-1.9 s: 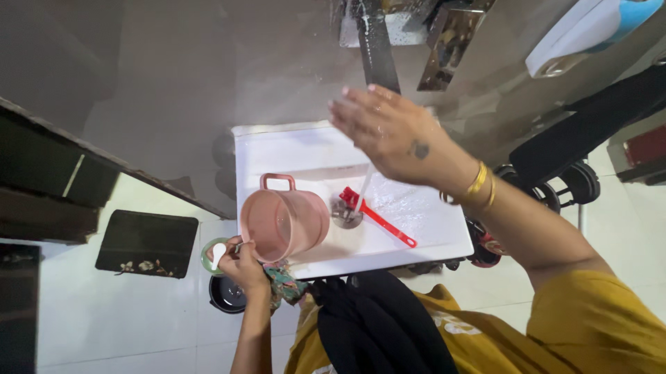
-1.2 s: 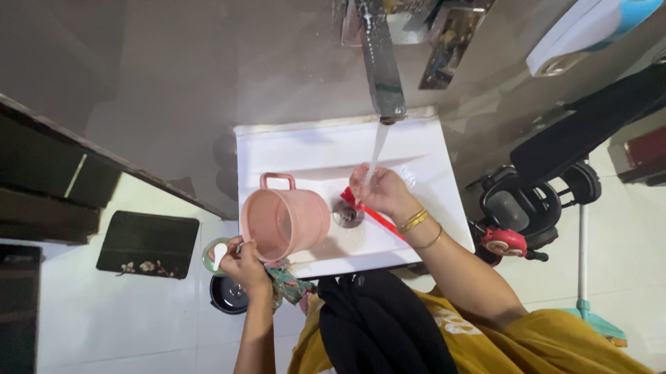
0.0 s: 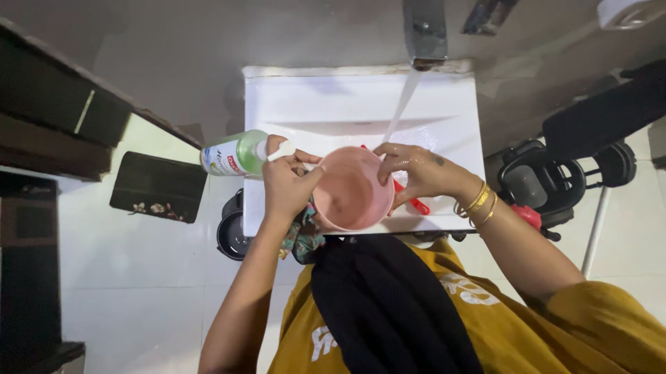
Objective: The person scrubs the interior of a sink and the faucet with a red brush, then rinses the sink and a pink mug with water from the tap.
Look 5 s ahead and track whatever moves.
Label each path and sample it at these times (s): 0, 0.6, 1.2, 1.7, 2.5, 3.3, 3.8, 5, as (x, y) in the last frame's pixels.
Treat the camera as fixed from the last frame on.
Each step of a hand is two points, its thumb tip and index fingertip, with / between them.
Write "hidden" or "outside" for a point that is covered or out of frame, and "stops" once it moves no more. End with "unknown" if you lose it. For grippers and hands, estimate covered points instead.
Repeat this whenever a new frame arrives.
pink plastic mug: (353, 189) (372, 154) (387, 168) (416, 58) (405, 47) (386, 141) (383, 145) outside
green soap pump bottle: (239, 154) (217, 199) (228, 199) (222, 181) (220, 193) (220, 200) (221, 201) (220, 195)
colorful patterned cloth: (304, 235) (289, 218) (294, 221) (300, 218) stops
left hand: (319, 165)/(299, 152) (260, 186)/(251, 187) (261, 192)/(255, 192) (279, 182)/(272, 181) (269, 183)/(270, 184) (272, 188)/(277, 190) (272, 189)/(278, 191) (282, 185)/(277, 192)
right hand: (390, 213)/(382, 183) (404, 175)/(414, 152) (417, 172)/(421, 147) outside/(464, 11) outside (408, 164)/(421, 150) (407, 162)/(416, 148) outside

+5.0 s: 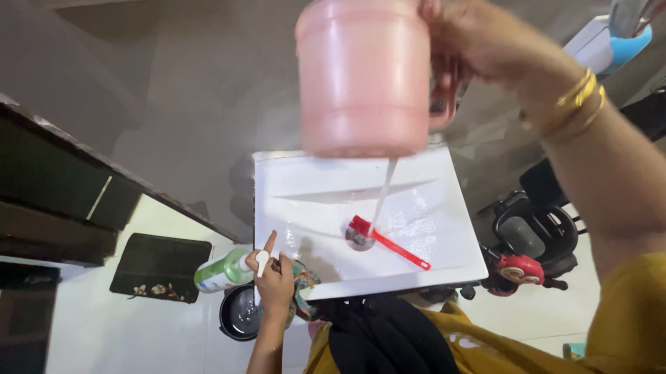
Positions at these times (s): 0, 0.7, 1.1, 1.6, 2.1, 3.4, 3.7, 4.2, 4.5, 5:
pink plastic mug: (364, 78) (411, 41) (398, 42) (436, 54) (345, 225) (347, 211) stops
green soap pump bottle: (226, 270) (219, 265) (220, 267) (221, 266) (225, 267) (242, 254) (258, 246) (272, 248) (282, 251) (281, 254)
colorful patterned cloth: (303, 288) (298, 287) (296, 289) (300, 286) (301, 285) (311, 288) (318, 291) (327, 301) stops
left hand: (283, 254)/(279, 262) (277, 252)/(269, 257) (277, 254)/(261, 253) (278, 252)/(275, 264) (278, 255)/(269, 239) (293, 249)/(282, 222) (292, 249)/(289, 217) (303, 255)/(306, 228) (316, 258)/(320, 230) (314, 261)/(319, 236)
right hand: (427, 16)/(422, 63) outside/(473, 0) outside/(452, 12) outside/(461, 26) (375, 228)/(379, 212) (468, 17)/(437, 24) (392, 15)/(380, 25) (388, 179)/(379, 175) (400, 161)/(391, 156) (344, 117)/(320, 111)

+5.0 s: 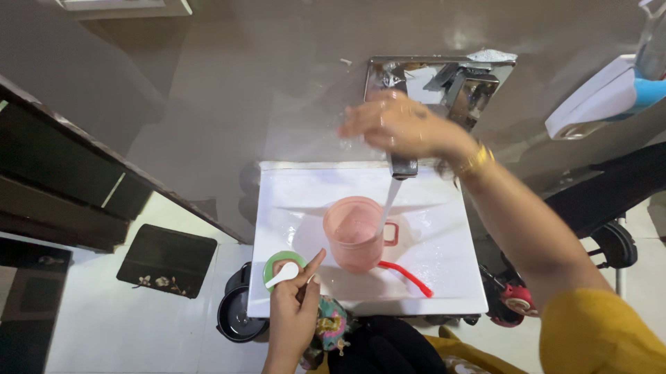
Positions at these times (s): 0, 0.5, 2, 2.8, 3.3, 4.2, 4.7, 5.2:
green soap pump bottle: (284, 270) (282, 268) (324, 260) (319, 270) (313, 274) (291, 286) (298, 292) (289, 283)
colorful patterned cloth: (330, 327) (328, 325) (347, 332) (342, 343) (335, 345) outside outside (274, 369)
left hand: (317, 281)/(325, 255) (314, 277)/(321, 254) (349, 283)/(355, 264) (345, 291)/(351, 276) (338, 293)/(333, 292) (296, 315)/(292, 315) (302, 321)/(300, 321) (290, 316)/(287, 318)
right hand: (362, 140)/(339, 133) (364, 210)/(356, 217) (396, 181)/(388, 190) (362, 121)/(345, 124) (364, 210)/(352, 221) (377, 186)/(370, 177) (354, 99)/(343, 83) (304, 155)/(296, 156)

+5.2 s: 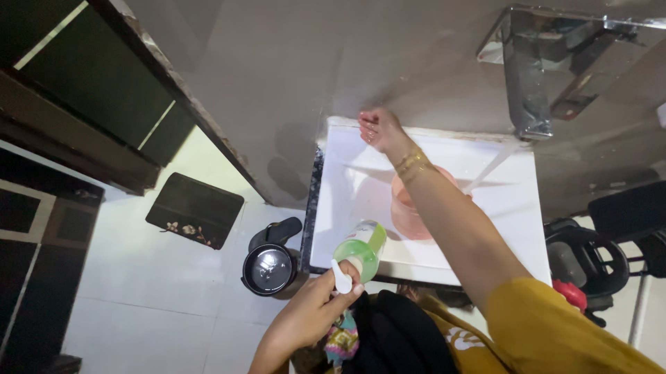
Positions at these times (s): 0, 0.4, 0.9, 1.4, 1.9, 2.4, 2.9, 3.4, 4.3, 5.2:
pink plastic mug: (414, 211) (414, 211) (414, 211) (414, 211) (414, 211) (414, 211) (414, 211) (414, 211) (414, 214) (519, 233)
green soap pump bottle: (360, 251) (333, 233) (352, 244) (350, 240) (335, 244) (329, 240) (365, 194) (398, 124) stops
colorful patterned cloth: (341, 340) (355, 321) (368, 334) (372, 329) (357, 328) (338, 328) (331, 257) (356, 173) (293, 317) (334, 311)
left hand: (361, 287)/(354, 288) (371, 263)/(358, 263) (382, 268)/(368, 272) (378, 263)/(363, 268) (364, 264)/(350, 267) (347, 264)/(344, 269) (379, 190)/(362, 194) (411, 108)/(402, 113) (303, 259)/(291, 237) (360, 283)/(351, 256)
right hand: (364, 109)/(354, 108) (458, 176)/(454, 172) (458, 169)/(436, 162) (440, 167)/(423, 161) (449, 180)/(439, 175) (322, 160)/(335, 134) (437, 213)/(425, 213) (467, 187)/(458, 190) (417, 217)/(414, 206) (474, 256)/(466, 239)

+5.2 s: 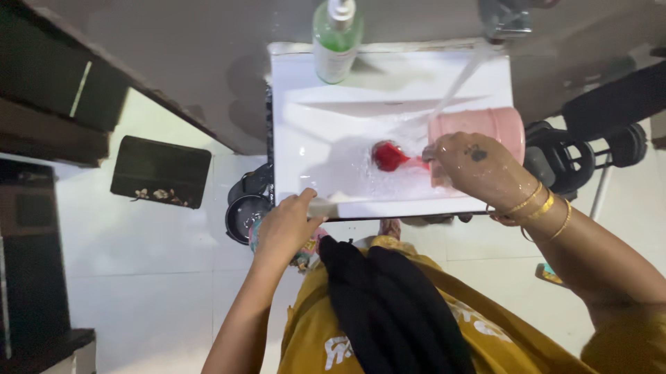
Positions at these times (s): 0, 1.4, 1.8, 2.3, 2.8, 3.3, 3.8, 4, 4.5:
pink plastic mug: (479, 140) (352, 165) (343, 152) (360, 166) (363, 168) (362, 165) (380, 166) (370, 175) (323, 178)
colorful patterned cloth: (300, 249) (332, 232) (338, 231) (293, 229) (289, 225) (289, 219) (300, 154) (311, 141) (246, 161)
red scrub brush: (404, 159) (509, 107) (441, 92) (478, 81) (455, 82) (467, 150) (456, 129) (445, 131) (403, 138)
left hand: (323, 218)/(312, 194) (354, 204)/(323, 198) (351, 191)/(325, 185) (366, 210)/(334, 192) (363, 208)/(332, 188) (358, 203)/(330, 187) (403, 169)/(371, 146) (400, 162)/(373, 140) (340, 172)/(316, 150)
right hand: (435, 173)/(426, 157) (506, 127)/(505, 107) (448, 116)/(449, 116) (470, 105)/(469, 107) (450, 102)/(448, 111) (472, 153)/(460, 142) (457, 146)/(459, 146) (438, 143)/(437, 141) (402, 139)/(391, 134)

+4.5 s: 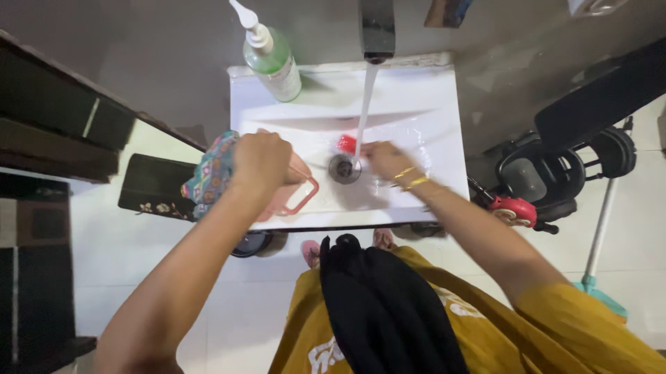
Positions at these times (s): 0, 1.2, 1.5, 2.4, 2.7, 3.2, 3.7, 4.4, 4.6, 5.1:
pink plastic mug: (283, 187) (225, 179) (220, 175) (217, 173) (227, 174) (246, 177) (249, 183) (239, 182) (231, 185) (201, 179)
colorful patterned cloth: (211, 175) (235, 250) (234, 252) (235, 245) (237, 244) (191, 249) (192, 260) (237, 256) (233, 260) (222, 246)
red scrub brush: (356, 148) (404, 148) (329, 170) (366, 201) (446, 119) (353, 167) (357, 154) (396, 81) stops
left hand: (301, 182)/(277, 162) (246, 216)/(208, 215) (240, 212)/(204, 214) (241, 212)/(204, 214) (247, 210)/(214, 211) (262, 214)/(228, 208) (260, 220)/(229, 211) (252, 225)/(218, 219) (247, 230)/(213, 226) (215, 225)/(190, 221)
right hand: (365, 150)/(357, 146) (407, 156)/(398, 153) (340, 171)/(333, 165) (373, 208)/(376, 203) (446, 131)/(449, 128) (366, 174)/(360, 160) (373, 162)/(367, 155) (370, 117)/(370, 114) (350, 144)/(338, 142) (360, 112)/(346, 109)

